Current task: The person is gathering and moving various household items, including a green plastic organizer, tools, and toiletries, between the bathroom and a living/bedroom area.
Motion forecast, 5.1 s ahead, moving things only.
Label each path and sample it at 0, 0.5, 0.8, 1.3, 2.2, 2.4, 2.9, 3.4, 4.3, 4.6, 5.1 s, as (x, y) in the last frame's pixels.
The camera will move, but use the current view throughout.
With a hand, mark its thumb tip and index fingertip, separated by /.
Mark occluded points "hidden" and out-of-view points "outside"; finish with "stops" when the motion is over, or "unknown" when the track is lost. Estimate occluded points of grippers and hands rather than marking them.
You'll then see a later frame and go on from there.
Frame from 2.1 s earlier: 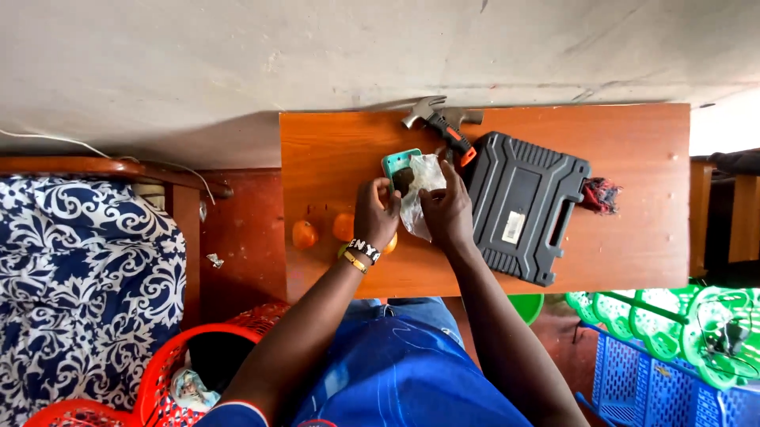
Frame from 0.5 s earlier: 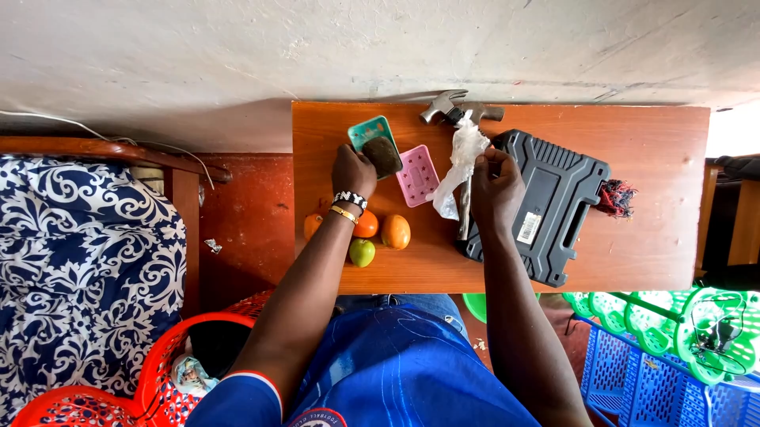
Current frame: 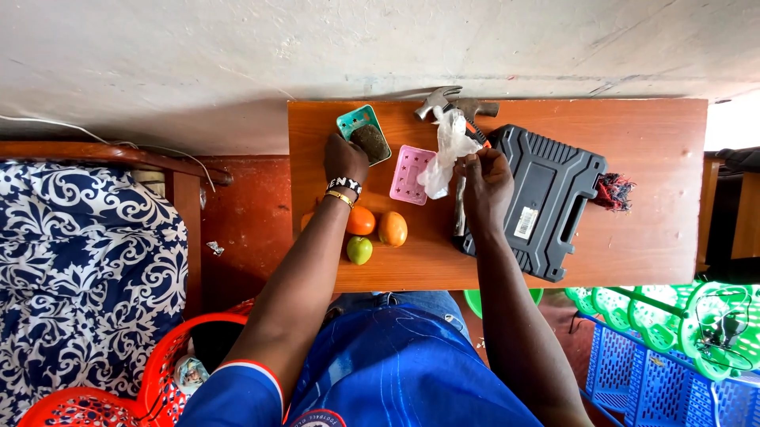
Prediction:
clear plastic wrapper: (445, 154) (434, 166) (425, 163) (488, 259) outside outside hidden hidden outside outside hidden
left hand: (351, 141)/(344, 141) (409, 157)/(402, 146) (411, 146)/(420, 148) (496, 236)/(509, 240) outside outside outside outside outside outside outside
right hand: (471, 155)/(472, 156) (450, 173)/(451, 163) (431, 190)/(446, 173) (474, 263)/(490, 243) outside outside outside outside outside outside outside

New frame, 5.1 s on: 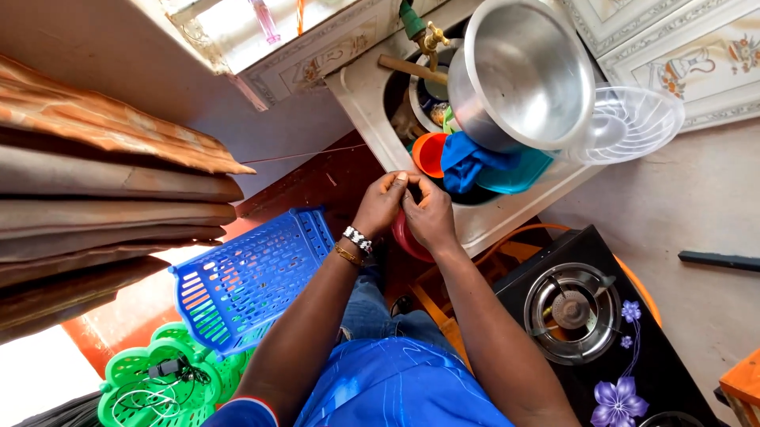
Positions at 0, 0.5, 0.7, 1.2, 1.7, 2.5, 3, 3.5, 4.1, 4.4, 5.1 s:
left hand: (402, 174)/(416, 179) (378, 228)/(397, 204) (353, 319)/(359, 261) outside outside outside outside outside outside outside outside
right hand: (401, 188)/(403, 179) (393, 246)/(393, 226) (381, 308)/(375, 252) outside outside outside outside outside outside outside outside

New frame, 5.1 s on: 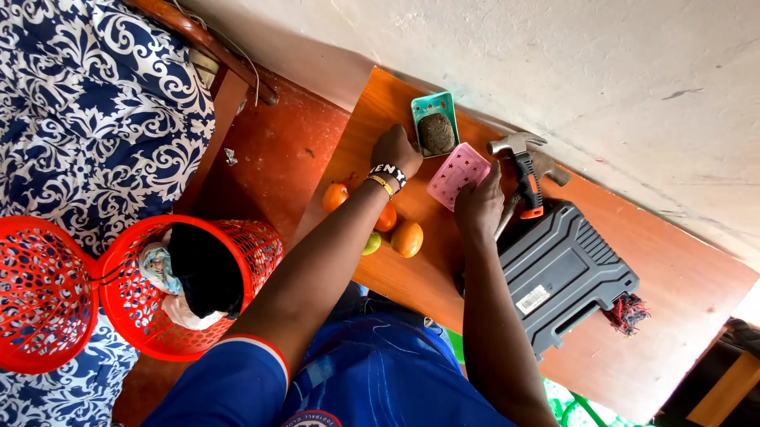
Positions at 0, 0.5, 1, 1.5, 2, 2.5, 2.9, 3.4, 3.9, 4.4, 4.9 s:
teal soap dish with dark stone: (435, 125) (437, 124) (424, 134) (360, 171) (190, 258) (30, 408) outside outside outside outside outside
pink soap dish: (457, 176) (460, 179) (463, 177) (405, 164) (235, 223) (48, 344) hidden hidden hidden hidden hidden
left hand: (418, 145)/(404, 140) (418, 109)/(406, 123) (406, 121)/(395, 122) (348, 153)/(342, 163) (187, 227)/(218, 233) (33, 380)/(80, 362) outside outside outside outside outside
right hand: (473, 184)/(498, 160) (478, 187)/(501, 163) (483, 172)/(487, 158) (417, 146)/(414, 164) (233, 209)/(232, 212) (52, 350)/(62, 341) outside outside outside outside outside

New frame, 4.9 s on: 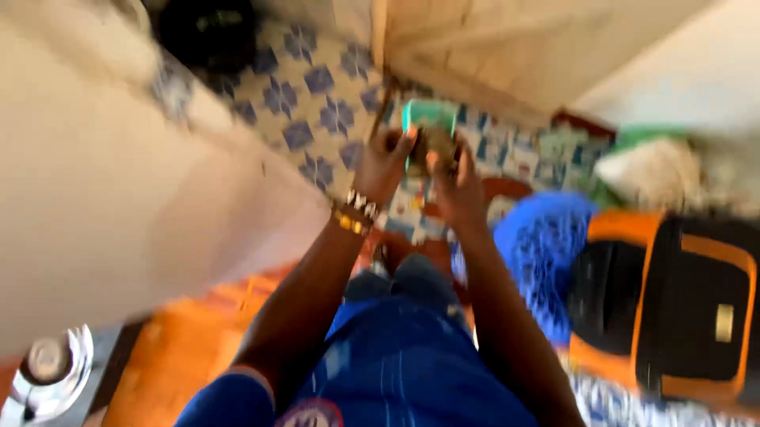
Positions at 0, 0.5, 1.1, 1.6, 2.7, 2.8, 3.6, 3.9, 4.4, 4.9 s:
teal soap dish with dark stone: (430, 134) (371, 55) (297, 25) outside outside outside outside outside outside outside
left hand: (411, 139)/(411, 143) (353, 8)/(351, 26) outside outside outside outside outside outside outside outside
right hand: (433, 158)/(454, 133) (375, 27)/outside outside outside outside outside outside outside outside outside

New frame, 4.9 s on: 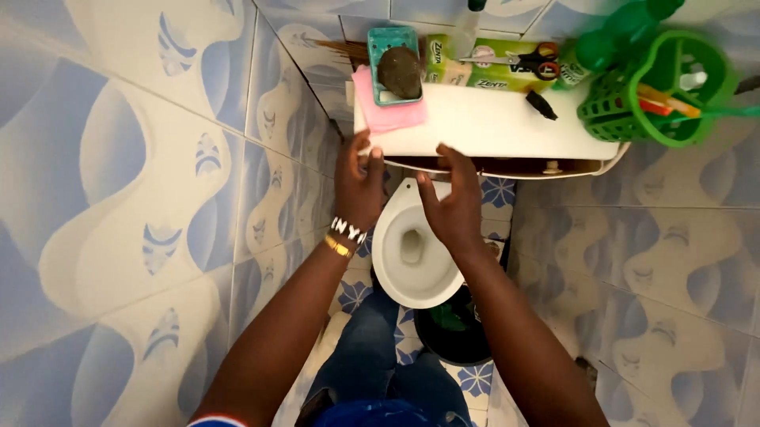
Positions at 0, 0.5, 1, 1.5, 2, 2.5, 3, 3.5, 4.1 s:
left hand: (379, 150)/(367, 130) outside outside outside outside outside outside outside outside
right hand: (420, 176)/(443, 147) outside outside outside outside outside outside outside outside

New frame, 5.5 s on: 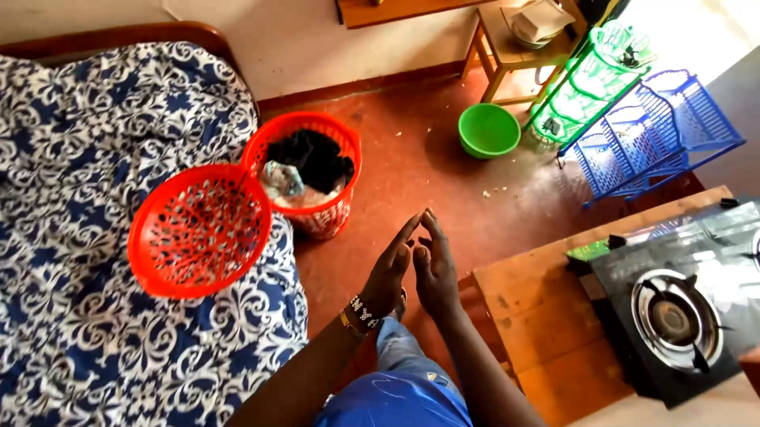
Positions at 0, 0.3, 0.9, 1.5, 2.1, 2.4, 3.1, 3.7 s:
left hand: (405, 247)/(415, 216) (414, 168)/(422, 151) (419, 48)/(428, 47) outside outside outside outside outside
right hand: (419, 248)/(428, 214) (433, 163)/(439, 143) (425, 53)/(436, 40) outside outside outside outside outside

